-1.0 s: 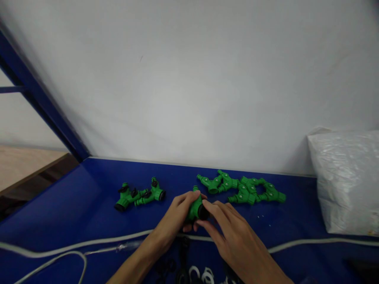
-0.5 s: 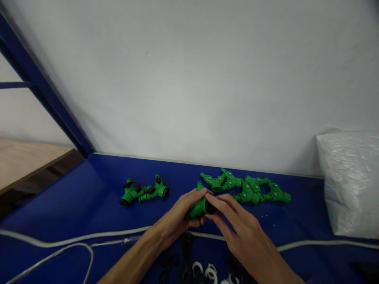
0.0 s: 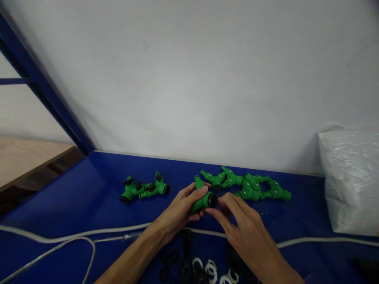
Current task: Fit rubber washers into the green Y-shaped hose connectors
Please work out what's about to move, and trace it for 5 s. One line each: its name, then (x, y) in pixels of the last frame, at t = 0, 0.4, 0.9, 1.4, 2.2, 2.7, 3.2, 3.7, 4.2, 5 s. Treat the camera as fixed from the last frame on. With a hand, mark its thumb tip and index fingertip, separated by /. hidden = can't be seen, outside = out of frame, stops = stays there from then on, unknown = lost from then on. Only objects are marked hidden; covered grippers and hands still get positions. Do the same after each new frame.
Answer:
green Y-shaped hose connector: (202, 200) (201, 202) (203, 201) (204, 203) (202, 201) (203, 199) (203, 200) (189, 196) (188, 195) (197, 201)
black threaded adapter ring: (213, 200) (212, 204) (214, 205) (213, 209) (212, 204) (213, 204) (213, 204) (193, 186) (193, 186) (203, 196)
small white rubber washer: hidden hidden hidden hidden hidden hidden hidden (211, 272) (211, 273) (213, 213)
left hand: (209, 186)/(211, 188) (207, 185)/(212, 195) (211, 189)/(212, 195) (213, 191)/(213, 193) (210, 189)/(210, 197) (210, 188)/(210, 190) (207, 186)/(211, 191) (192, 177)/(205, 183) (192, 177)/(204, 184) (201, 181)/(211, 192)
right hand: (210, 212)/(215, 211) (209, 211)/(210, 204) (208, 208)/(214, 220) unknown

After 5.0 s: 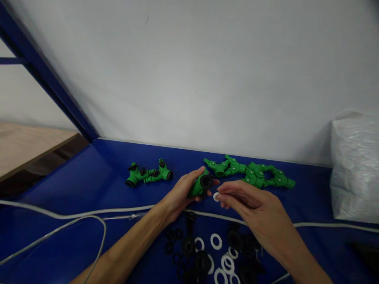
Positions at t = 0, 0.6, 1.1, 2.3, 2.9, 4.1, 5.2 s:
green Y-shaped hose connector: (200, 186) (208, 190) (210, 187) (212, 182) (213, 180) (215, 177) (218, 183)
black threaded adapter ring: (206, 181) (213, 192) (212, 188) (213, 184) (214, 180) (215, 177) (221, 185)
small white rubber washer: (217, 196) (214, 193) (213, 188) (214, 184) (215, 181) (216, 177) (218, 180)
left hand: (205, 167)/(214, 178) (214, 174)/(213, 177) (210, 172)/(216, 182) (211, 184)/(216, 176) (215, 180)/(216, 174) (219, 187)/(222, 171) (224, 196)/(226, 176)
right hand: (219, 194)/(215, 197) (213, 191)/(219, 187) (214, 185)/(208, 174) (215, 187)/(210, 176) (218, 186)/(213, 172) (222, 182)/(217, 170) (219, 184)/(220, 178)

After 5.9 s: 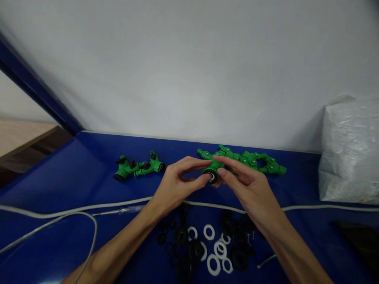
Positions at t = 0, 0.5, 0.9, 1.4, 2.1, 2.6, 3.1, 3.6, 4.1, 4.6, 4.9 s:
black threaded adapter ring: (211, 177) (209, 173) (209, 169) (207, 170) (212, 175) (211, 175) (209, 174) (214, 165) (211, 170) (214, 178) (214, 178)
small white rubber washer: (212, 177) (210, 173) (209, 169) (207, 170) (212, 175) (211, 175) (209, 174) (214, 165) (211, 170) (214, 178) (213, 175)
left hand: (212, 177)/(214, 163) (210, 174)/(211, 164) (209, 170)/(209, 162) (206, 168)/(204, 169) (214, 174)/(207, 172) (214, 175)/(205, 175) (213, 173)/(205, 172) (209, 166)/(212, 161) (213, 181)/(216, 158) (210, 181)/(217, 167) (209, 182)/(218, 169)
right hand: (217, 171)/(213, 157) (209, 181)/(210, 158) (211, 174)/(212, 154) (208, 174)/(212, 151) (214, 177)/(210, 153) (215, 177)/(211, 152) (213, 175)/(211, 152) (212, 174)/(219, 157) (211, 179)/(219, 156) (214, 177)/(213, 154) (212, 176)/(212, 156)

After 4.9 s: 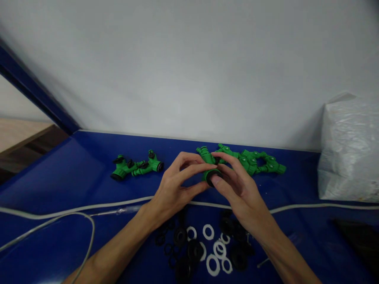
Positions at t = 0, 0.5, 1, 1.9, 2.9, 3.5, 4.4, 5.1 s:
green Y-shaped hose connector: (211, 166) (210, 166) (209, 172) (204, 159) (168, 181) (151, 170) stops
black threaded adapter ring: (213, 177) (214, 178) (207, 167) (191, 160) (171, 192) (166, 184) (158, 175) (158, 175)
small white rubber washer: (212, 174) (209, 170) (207, 166) hidden hidden hidden hidden hidden
green Y-shaped hose connector: hidden hidden hidden hidden (205, 157) (205, 157) (201, 157) (197, 175)
left hand: (209, 182)/(217, 168) (210, 182)/(217, 169) (212, 179)/(210, 162) (202, 169)/(195, 157) (233, 226)/(226, 232) (193, 158)/(196, 173) (200, 162)/(201, 160) (201, 160)/(207, 164)
right hand: (211, 175)/(212, 155) (212, 175)/(212, 157) (215, 173)/(211, 152) (210, 173)/(218, 153) (170, 164)/(171, 160) (231, 165)/(226, 163) (201, 166)/(196, 155) (264, 274)/(246, 253)

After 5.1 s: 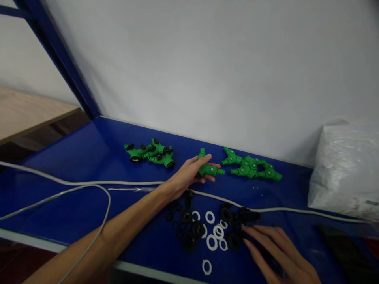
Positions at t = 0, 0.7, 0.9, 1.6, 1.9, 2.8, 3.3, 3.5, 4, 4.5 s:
small black valve knob: hidden hidden hidden (254, 231) (255, 201) (242, 230) (237, 180) (227, 163) (229, 165) (233, 163)
left hand: (212, 155)/(215, 160) (201, 150)/(211, 155) (200, 152)/(211, 156) (206, 151)/(215, 159) (207, 156)/(216, 160) (213, 159)/(213, 162) (220, 165)/(215, 154) (218, 161)/(214, 154) (220, 168)/(218, 159) (222, 169)/(219, 160)
right hand: (255, 249)/(242, 234) (275, 247)/(261, 228) (278, 256)/(268, 236) (271, 253)/(256, 238) (258, 208)/(256, 202) (250, 246)/(242, 234) (233, 185)/(237, 178) (227, 167)/(224, 162) (230, 166)/(227, 161) (237, 161)/(235, 164)

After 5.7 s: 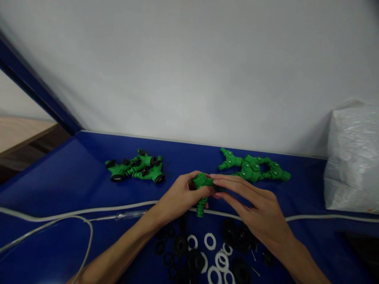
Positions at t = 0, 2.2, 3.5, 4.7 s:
green Y-shaped hose connector: (203, 187) (194, 177) stops
small black valve knob: (214, 185) (202, 174) (206, 184) (208, 184)
left hand: (217, 189)/(214, 186) (203, 164)/(204, 166) (207, 173)/(211, 174) (208, 177)/(210, 178)

